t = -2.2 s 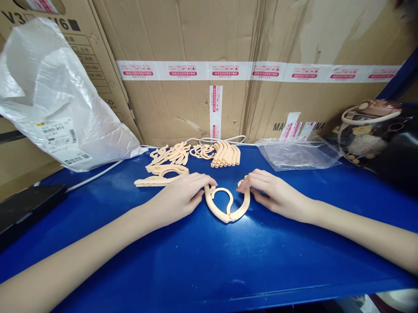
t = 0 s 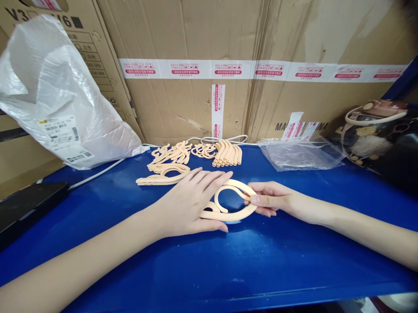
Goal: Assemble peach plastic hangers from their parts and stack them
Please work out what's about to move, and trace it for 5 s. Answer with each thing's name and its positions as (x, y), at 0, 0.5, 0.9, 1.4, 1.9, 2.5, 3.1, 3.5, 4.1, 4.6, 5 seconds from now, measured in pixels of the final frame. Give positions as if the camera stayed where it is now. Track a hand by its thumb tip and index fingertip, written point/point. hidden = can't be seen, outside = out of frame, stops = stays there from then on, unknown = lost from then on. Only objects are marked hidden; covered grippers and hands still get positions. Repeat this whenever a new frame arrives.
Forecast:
folded peach plastic hanger: (226, 202) (210, 177) (165, 163) (166, 168) (166, 169) (167, 169) (167, 169) (167, 170) (163, 172) stops
left hand: (231, 235)/(233, 178) (209, 194)/(212, 159) (169, 172)/(171, 152) (169, 178)/(174, 157) (170, 180)/(174, 159) (169, 179)/(174, 159) (169, 179)/(174, 159) (162, 177)/(167, 152) (142, 164)/(143, 161) (165, 151)/(169, 144) (218, 206)/(225, 188)
right hand: (248, 198)/(250, 207) (250, 185)/(241, 188) (249, 201)/(238, 188) (249, 201)/(237, 189) (250, 201)/(238, 189) (250, 201)/(239, 188) (250, 201)/(238, 188) (250, 201)/(238, 187) (250, 201)/(238, 188) (250, 201)/(238, 188) (249, 180)/(240, 175)

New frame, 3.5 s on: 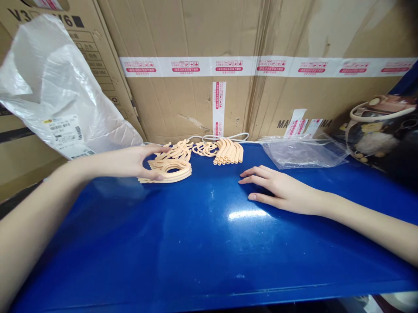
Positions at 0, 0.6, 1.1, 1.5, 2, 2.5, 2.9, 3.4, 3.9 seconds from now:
curved peach hanger arm: hidden hidden hidden hidden (239, 149) (246, 146) (237, 175) (224, 208) (226, 209)
curved peach hanger arm: hidden hidden hidden hidden (236, 148) (245, 143) (237, 170) (224, 202) (225, 202)
left hand: (163, 175)/(168, 151) (143, 162)/(145, 160) (165, 149)/(170, 142) (219, 203)/(226, 186) (218, 202)/(226, 186) (218, 203)/(225, 187) (218, 192)/(222, 168) (207, 212)/(203, 208) (210, 213)/(196, 209)
right hand: (251, 198)/(239, 185) (251, 198)/(238, 186) (251, 198)/(238, 185) (250, 178)/(241, 173) (240, 155)/(241, 157) (247, 151)/(250, 145) (251, 183)/(248, 175) (236, 213)/(232, 205) (216, 149)/(218, 150)

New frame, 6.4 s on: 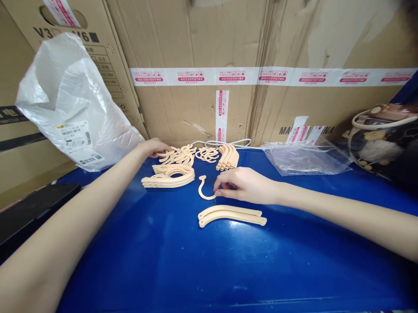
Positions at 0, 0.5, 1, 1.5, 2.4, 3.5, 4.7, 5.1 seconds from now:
peach hanger hook: (204, 190) (206, 192) (206, 192) (206, 192) hidden hidden (234, 197) (244, 172)
small peach hanger end piece: (163, 152) (177, 129) (226, 177) (222, 183) (232, 184) (231, 185) (226, 185) (226, 185)
small peach hanger end piece: hidden (176, 137) (237, 181) (235, 177) (248, 180) (244, 180) (236, 181) hidden
left hand: (175, 148)/(171, 151) (177, 136)/(175, 133) (229, 184)/(228, 173) (214, 183)/(217, 183) (223, 197)/(225, 187) (221, 196)/(228, 187) (236, 229)/(234, 226) (213, 182)/(207, 182)
right hand: (218, 193)/(217, 194) (227, 184)/(220, 170) (228, 195)/(220, 178) (235, 177)/(231, 178) (243, 179)/(245, 180) (245, 180)/(240, 176) (239, 190)/(225, 183) (237, 183)/(235, 188)

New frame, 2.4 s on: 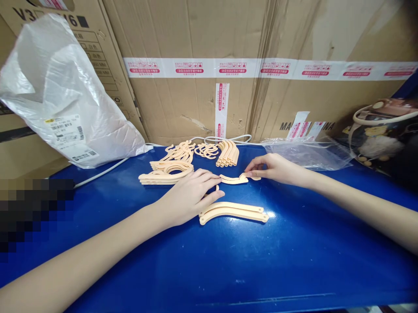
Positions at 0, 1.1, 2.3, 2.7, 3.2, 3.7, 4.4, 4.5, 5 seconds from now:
curved peach hanger arm: (233, 213) (233, 213) (233, 213) (233, 213) (234, 213) (244, 217) (202, 183) (204, 181) (217, 187)
peach hanger hook: hidden hidden (239, 194) (247, 168) (241, 172) (249, 164) (246, 170) (247, 170) (251, 168)
small peach hanger end piece: (249, 177) (246, 177) (238, 177) hidden hidden hidden hidden hidden hidden
left hand: (224, 194)/(225, 184) (222, 193)/(229, 184) (240, 227)/(237, 224) (215, 179)/(208, 178) (211, 220)/(203, 219) (218, 198)/(212, 200) (213, 170)/(210, 187) (215, 179)/(207, 194) (221, 191)/(215, 198)
right hand: (245, 175)/(246, 177) (246, 176)/(241, 173) (241, 187)/(226, 179) (239, 179)/(237, 185) (237, 180)/(231, 184) (237, 177)/(240, 182) (237, 177)/(235, 187) (236, 179)/(234, 186) (238, 177)/(245, 168)

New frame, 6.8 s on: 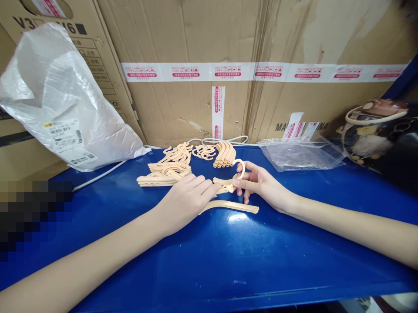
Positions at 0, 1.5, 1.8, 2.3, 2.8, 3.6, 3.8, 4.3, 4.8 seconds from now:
curved peach hanger arm: (217, 190) (200, 188) (198, 187) (193, 203) (192, 212) (194, 208) (196, 207) (202, 196) (231, 205)
curved peach hanger arm: (229, 204) (226, 205) (226, 200) (231, 186) (231, 191) (231, 195) (231, 194) (235, 183) (243, 166)
peach hanger hook: (240, 171) (230, 164) (208, 155) (213, 159) (218, 165) (217, 163) (218, 166) (223, 169) (236, 164)
left hand: (214, 193)/(219, 188) (217, 188)/(215, 190) (216, 176)/(214, 190) (217, 177)/(225, 181) (220, 184)/(222, 187) (221, 187)/(223, 189) (220, 188)/(223, 195) (223, 194)/(214, 203) (226, 214)/(229, 207)
right hand: (231, 182)/(238, 173) (224, 207)/(225, 188) (229, 198)/(224, 202) (231, 192)/(229, 192) (230, 198)/(231, 193) (231, 198)/(234, 198) (231, 198)/(232, 198) (230, 190)/(236, 179) (240, 172)/(241, 175)

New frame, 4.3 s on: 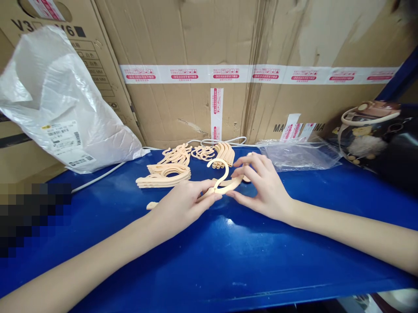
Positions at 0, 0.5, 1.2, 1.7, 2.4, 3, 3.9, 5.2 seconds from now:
curved peach hanger arm: (201, 197) (230, 205) (246, 191) (239, 195) (229, 201) (230, 192) stops
curved peach hanger arm: (234, 183) (241, 167) (240, 163) (230, 175) (241, 167) (239, 163) (241, 162) (238, 168)
peach hanger hook: (222, 170) (234, 165) (246, 173) (239, 180) (241, 178) (238, 174) (239, 174) (236, 177)
small peach hanger end piece: (225, 183) (225, 183) (220, 186) (211, 194) (203, 173) (212, 188) (212, 193) (212, 197)
small peach hanger end piece: (239, 178) (239, 178) (230, 180) (213, 185) (202, 193) hidden hidden hidden
left hand: (222, 195)/(213, 204) (225, 214)/(228, 208) (227, 209)/(218, 193) (209, 197)/(211, 193) (207, 175)/(206, 184) (215, 189)/(206, 203) (223, 198)/(208, 207) (217, 197)/(203, 201)
right hand: (229, 191)/(234, 179) (239, 172)/(240, 176) (248, 170)/(244, 168) (236, 177)/(232, 181) (232, 204)/(227, 198) (232, 198)/(226, 191) (232, 200)/(231, 193) (230, 200)/(229, 199)

